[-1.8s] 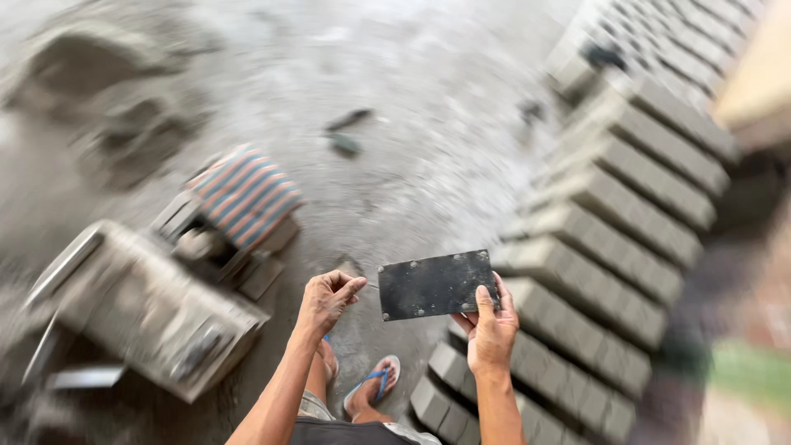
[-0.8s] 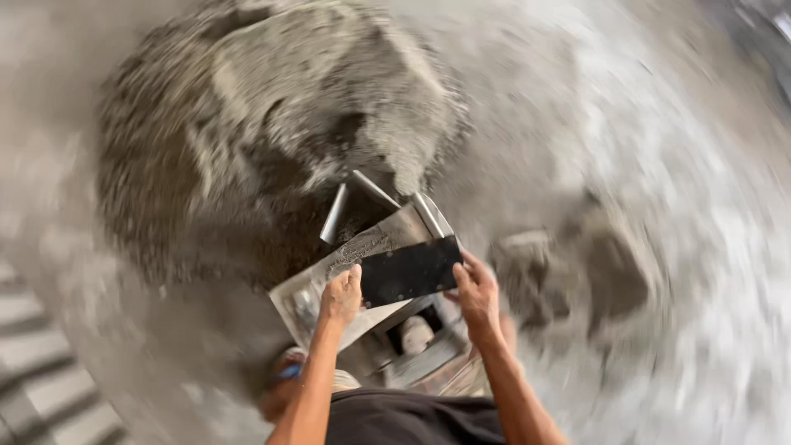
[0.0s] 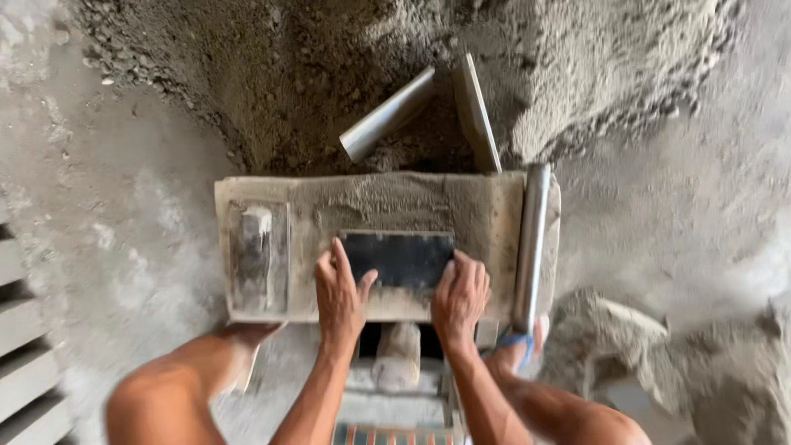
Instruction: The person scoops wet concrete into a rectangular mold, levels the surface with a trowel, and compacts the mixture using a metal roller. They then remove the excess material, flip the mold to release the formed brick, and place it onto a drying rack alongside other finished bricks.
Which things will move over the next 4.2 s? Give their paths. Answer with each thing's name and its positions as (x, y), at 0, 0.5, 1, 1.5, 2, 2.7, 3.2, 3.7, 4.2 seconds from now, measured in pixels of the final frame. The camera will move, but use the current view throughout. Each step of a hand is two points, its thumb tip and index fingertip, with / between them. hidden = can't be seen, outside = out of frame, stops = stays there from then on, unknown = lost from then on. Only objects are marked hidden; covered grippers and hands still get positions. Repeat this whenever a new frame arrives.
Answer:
rectangular metal brick mold with handles: (398, 346) (398, 346) (398, 346) (402, 336) (395, 364) (399, 263) stops
metal scoop blade: (388, 115) (388, 115) (388, 115) (388, 115) (388, 115) (388, 115) (391, 25) outside outside
metal scoop blade: (477, 114) (477, 114) (477, 114) (477, 114) (477, 114) (477, 114) (508, 8) outside outside
left hand: (375, 277)/(336, 248) (370, 296)/(321, 270) (348, 341)/(350, 322) (338, 320)/(337, 326) (270, 331)/(285, 342) (287, 184)/(280, 166) (374, 30)/(372, 42) outside (367, 3)/(362, 4)
right hand: (454, 273)/(454, 262) (462, 304)/(459, 288) (456, 345)/(459, 336) (472, 333)/(471, 332) (519, 356)/(500, 370) (521, 204)/(529, 188) (524, 18)/(529, 21) outside outside

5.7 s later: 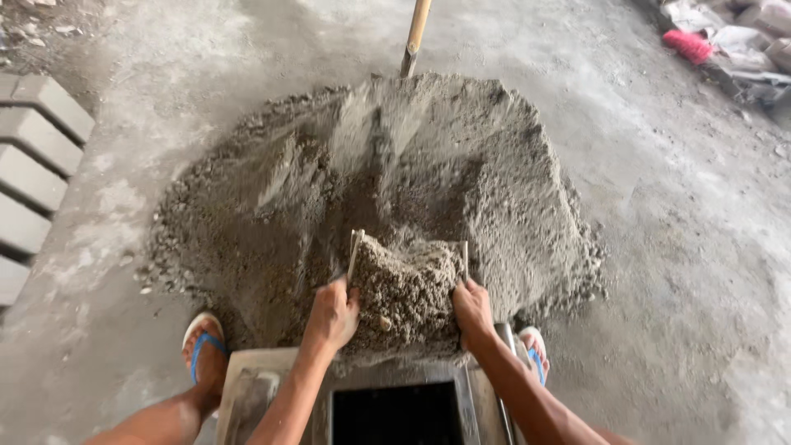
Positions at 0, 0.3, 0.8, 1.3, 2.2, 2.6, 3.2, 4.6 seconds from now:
metal scoop blade: (355, 260) (344, 294) (366, 332) (389, 398) (313, 334) (343, 382) (400, 387) (380, 281)
metal scoop blade: (466, 266) (472, 293) (457, 333) outside (357, 345) (389, 414) outside (436, 286)
left hand: (355, 303)/(354, 293) (344, 337)/(339, 320) (356, 355)/(353, 343) (353, 403)/(377, 398) (315, 386)/(304, 373) outside/(331, 430) (362, 414)/(393, 389) (324, 309)/(320, 323)
right hand: (463, 295)/(457, 294) (466, 316)/(456, 335) (472, 341)/(466, 364) (456, 441)/outside (387, 353)/(384, 362) (433, 421)/(405, 410) outside (490, 331)/(491, 326)

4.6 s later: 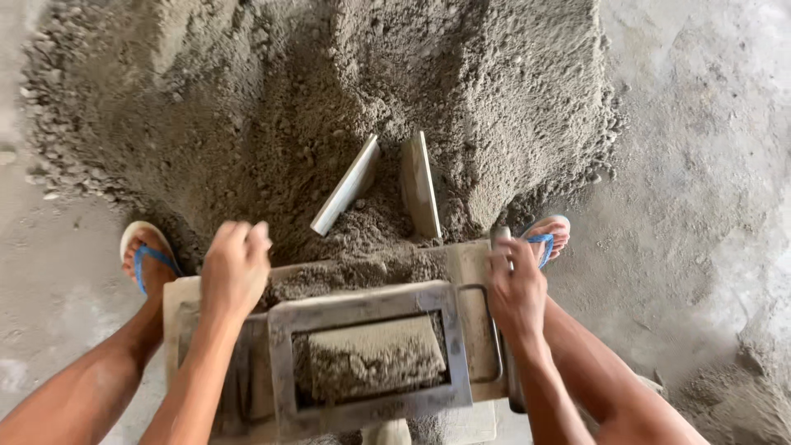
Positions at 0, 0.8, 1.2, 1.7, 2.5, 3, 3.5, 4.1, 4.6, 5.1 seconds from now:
steel pipe roller: (508, 321) (508, 321) (508, 321) (508, 321) (508, 321) (508, 321) (519, 320) outside outside outside
wooden press block with handle: hidden hidden hidden hidden outside outside (392, 371) (382, 384) (353, 385) (357, 381)
left hand: (268, 235)/(267, 251) (237, 344)/(237, 349) (232, 348)/(234, 347) (53, 390)/(65, 378) outside outside/(320, 425) (466, 404)/(435, 350) (428, 418)/(396, 343) outside/(318, 353) outside/(314, 340)
right hand: (494, 257)/(495, 249) (499, 322)/(492, 314) (501, 315)/(488, 317) (139, 332)/(147, 325) outside (508, 317)/(516, 302) (506, 308)/(526, 304) outside outside outside

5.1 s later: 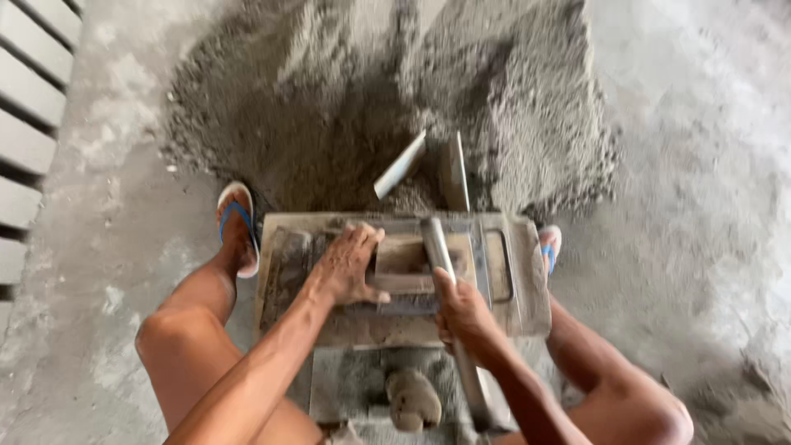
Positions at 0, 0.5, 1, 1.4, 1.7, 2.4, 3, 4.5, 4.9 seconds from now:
steel pipe roller: (455, 321) (458, 312) (461, 306) (463, 311) (468, 312) (501, 273) stops
wooden press block with handle: (410, 263) (418, 260) (413, 251) (414, 262) (418, 253) (423, 258) (94, 330) (255, 378) (255, 378)
left hand: (393, 307)/(382, 235) (395, 303)/(384, 236) (391, 302)/(385, 236) (393, 304)/(385, 235) (402, 300)/(388, 238) (439, 274)/(437, 238) (148, 343)/(124, 306) (458, 295)/(434, 254) (698, 309)/(684, 283)
right hand: (445, 274)/(439, 302) (448, 270)/(438, 295) (454, 274)/(442, 289) (455, 276)/(445, 292) (462, 277)/(450, 300) (521, 296)/(521, 281) (152, 323)/(125, 297) (460, 212)/(475, 184) (689, 368)/(701, 358)

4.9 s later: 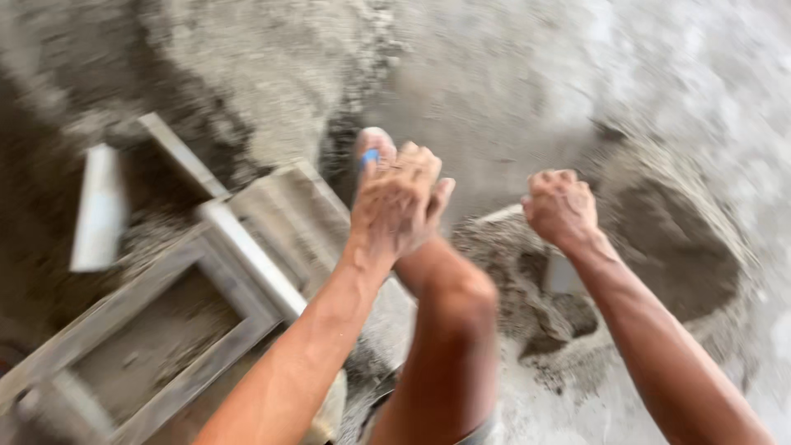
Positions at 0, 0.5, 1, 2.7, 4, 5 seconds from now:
flat rectangular trowel: (564, 272) (592, 333) (559, 331) outside (172, 318) (172, 300)
left hand: (453, 193)/(435, 165) (656, 269)/(612, 283) (652, 250)/(613, 253) outside outside (36, 407)/(22, 363)
right hand: (526, 212)/(533, 192) (588, 346)/(594, 341) (538, 320)/(538, 324) (147, 342)/(137, 308) (226, 305)/(252, 290) (230, 286)/(232, 242)

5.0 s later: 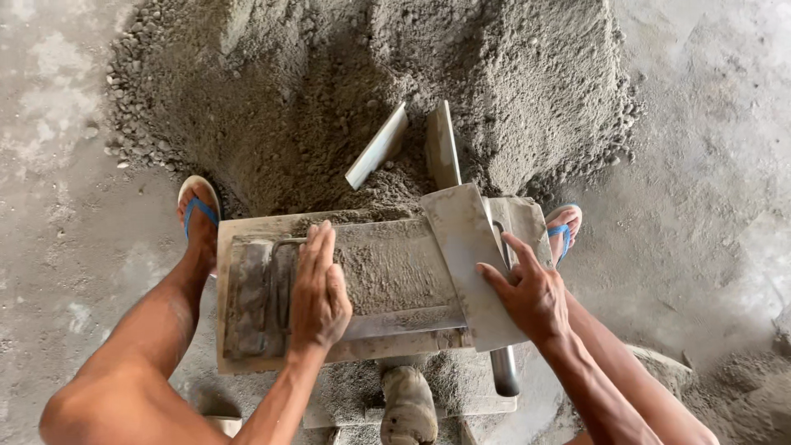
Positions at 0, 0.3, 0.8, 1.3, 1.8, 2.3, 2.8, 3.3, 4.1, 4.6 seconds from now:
flat rectangular trowel: (475, 267) (480, 243) (444, 272) (465, 264) (505, 223) (512, 255) (465, 265) (700, 292) hidden hidden
left hand: (334, 276)/(336, 238) (337, 269)/(336, 232) (329, 271)/(329, 233) (331, 281)/(329, 241) (353, 279)/(354, 249) (446, 296)/(435, 302) (332, 265)/(328, 229) (564, 255)/(574, 228) (655, 316)/(652, 308) (262, 286)/(230, 280)
right hand: (484, 277)/(503, 245) (498, 247)/(507, 246) (461, 281)/(478, 284) (473, 277)/(498, 287) (519, 239)/(541, 247) (526, 272)/(553, 283) (478, 279)/(504, 284) (694, 334)/(711, 319) (727, 348)/(727, 342) (327, 300)/(322, 279)

